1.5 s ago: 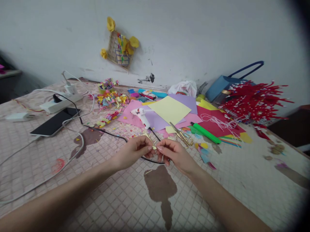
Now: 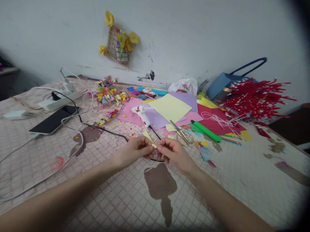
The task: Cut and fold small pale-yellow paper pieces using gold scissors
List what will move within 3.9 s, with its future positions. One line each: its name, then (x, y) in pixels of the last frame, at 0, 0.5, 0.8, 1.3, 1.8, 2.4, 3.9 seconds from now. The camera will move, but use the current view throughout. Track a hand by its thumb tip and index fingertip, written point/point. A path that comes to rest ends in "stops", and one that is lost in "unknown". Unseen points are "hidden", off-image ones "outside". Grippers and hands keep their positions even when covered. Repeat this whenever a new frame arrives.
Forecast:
gold scissors: (181, 133) (180, 132) (181, 131) (173, 140) (167, 154) stops
small pale-yellow paper piece: (155, 146) (149, 140) (146, 137) (144, 135) (144, 138) (144, 139) (146, 135)
left hand: (156, 149)/(153, 150) (152, 142)/(148, 144) (148, 138)/(145, 140) (144, 136)/(141, 137) (145, 140)/(142, 140) (145, 142)/(141, 141) (147, 136)/(144, 138)
right hand: (158, 147)/(158, 150) (179, 133)/(182, 134) (180, 135)/(185, 136) (172, 144)/(170, 148) (167, 159)/(170, 166) (168, 158)/(171, 166) (167, 156)/(169, 165)

